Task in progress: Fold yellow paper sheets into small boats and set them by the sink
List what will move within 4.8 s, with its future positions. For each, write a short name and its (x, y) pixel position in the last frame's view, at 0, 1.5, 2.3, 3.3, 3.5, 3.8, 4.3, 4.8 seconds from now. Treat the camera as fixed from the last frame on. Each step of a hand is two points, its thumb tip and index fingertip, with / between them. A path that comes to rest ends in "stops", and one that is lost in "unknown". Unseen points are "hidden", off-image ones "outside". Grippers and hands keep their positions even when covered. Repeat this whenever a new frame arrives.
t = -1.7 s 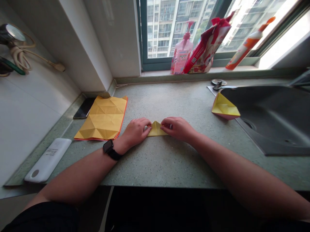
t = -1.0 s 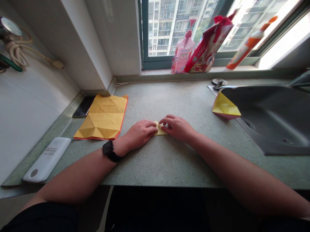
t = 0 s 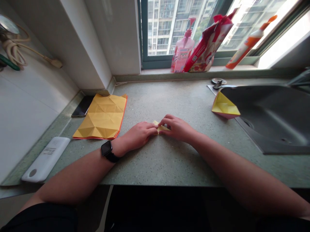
left hand: (154, 135)/(160, 136) (160, 145)/(164, 135) (155, 140)/(158, 136) (149, 137)/(146, 138) (146, 135)/(141, 138) (153, 139)/(158, 132) (153, 145)/(161, 137) (154, 147)/(160, 137)

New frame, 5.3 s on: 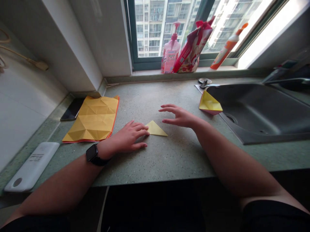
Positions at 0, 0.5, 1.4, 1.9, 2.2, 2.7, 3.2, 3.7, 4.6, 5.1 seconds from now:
small folded yellow paper: (154, 129) (152, 129) (152, 127) (152, 119) (152, 121) (154, 124) (147, 112) (149, 117) (149, 121) (152, 115)
left hand: (147, 146)/(150, 137) (145, 142)/(149, 137) (144, 132)/(144, 127) (143, 126)/(144, 122) (142, 124)/(142, 125) (144, 125)/(143, 126) (136, 115)/(134, 118) (142, 121)/(138, 114) (133, 112)/(132, 115) (147, 129)/(149, 119)
right hand: (162, 123)/(157, 114) (153, 134)/(149, 122) (153, 132)/(151, 122) (155, 123)/(155, 122) (155, 122)/(155, 110) (155, 120)/(155, 122) (157, 118)/(157, 108) (157, 118)/(159, 120) (154, 122)/(155, 124) (156, 120)/(157, 120)

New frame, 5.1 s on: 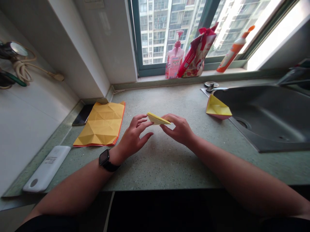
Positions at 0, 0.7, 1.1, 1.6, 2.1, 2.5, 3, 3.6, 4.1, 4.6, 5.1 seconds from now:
small folded yellow paper: (157, 120) (154, 127) (154, 126) (153, 125) (154, 124) (155, 124) (154, 131) stops
left hand: (152, 134)/(155, 124) (155, 137)/(151, 123) (155, 137)/(150, 121) (154, 136)/(148, 121) (149, 129)/(148, 121) (147, 129)/(148, 122) (150, 133)/(150, 128) (152, 136)/(153, 134) (154, 140)/(153, 134) (155, 141)/(152, 140) (151, 149)/(155, 145)
right hand: (162, 125)/(162, 125) (156, 134)/(154, 130) (155, 134)/(154, 126) (155, 134)/(154, 122) (161, 125)/(156, 119) (163, 121)/(159, 121) (159, 130)/(155, 127) (157, 134)/(153, 132) (156, 140)/(153, 132) stops

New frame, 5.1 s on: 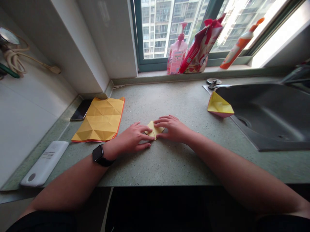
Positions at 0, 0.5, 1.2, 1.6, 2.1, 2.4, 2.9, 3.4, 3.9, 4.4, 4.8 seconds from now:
left hand: (150, 145)/(155, 142) (151, 144)/(157, 137) (150, 143)/(155, 136) (150, 146)/(154, 141) (149, 147)/(154, 140) (148, 147)/(153, 143) (150, 135)/(150, 130) (150, 135)/(149, 125) (150, 129)/(149, 127) (151, 130)/(150, 128) (152, 131)/(150, 131)
right hand: (156, 136)/(153, 129) (155, 137)/(153, 129) (155, 136)/(153, 129) (156, 136)/(153, 130) (156, 136)/(153, 130) (156, 134)/(153, 129) (156, 134)/(153, 129) (157, 133)/(155, 126) (158, 126)/(158, 128) stops

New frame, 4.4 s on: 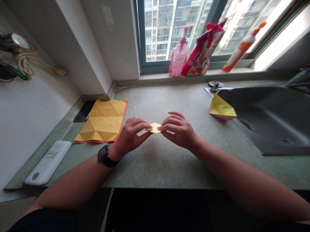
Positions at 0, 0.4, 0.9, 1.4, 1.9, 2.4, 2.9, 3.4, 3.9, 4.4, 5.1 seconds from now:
small folded yellow paper: (155, 128) (155, 127) (158, 120) (161, 113) (153, 122) (155, 125) (155, 127) (157, 127) (156, 134) stops
left hand: (153, 132)/(152, 130) (153, 133)/(151, 132) (145, 124)/(143, 124) (140, 118)/(138, 119) (152, 135)/(145, 112) (146, 126)/(146, 126) (149, 129)/(147, 128) (152, 132)/(150, 133) (152, 131)/(149, 134) (151, 131)/(152, 127) (155, 149)/(158, 124)
right hand: (160, 130)/(159, 132) (159, 129)/(159, 132) (171, 116)/(170, 116) (178, 107)/(177, 109) (166, 120)/(165, 121) (161, 128)/(160, 125) (162, 128)/(161, 130) (162, 125)/(161, 124) (161, 125)/(159, 117) (157, 134)/(154, 131) (158, 142)/(153, 129)

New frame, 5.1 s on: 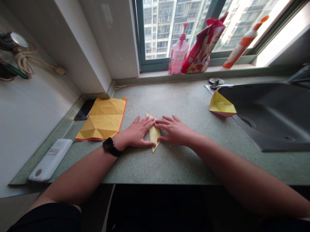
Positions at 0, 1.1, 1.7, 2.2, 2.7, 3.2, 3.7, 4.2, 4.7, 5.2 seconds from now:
left hand: (155, 147)/(157, 122) (155, 136)/(154, 121) (155, 136)/(154, 121) (155, 136)/(154, 122) (155, 136)/(156, 121) (152, 138)/(156, 132) (152, 139)/(154, 131) (149, 136)/(149, 126) (151, 138)/(158, 124) (152, 137)/(155, 125)
right hand: (157, 140)/(152, 127) (159, 139)/(156, 134) (158, 150)/(157, 151) (157, 143)/(155, 145) (159, 136)/(154, 131) (159, 136)/(154, 132) (159, 136)/(154, 130) (159, 136)/(153, 129) (157, 131)/(153, 114) (162, 127)/(157, 113)

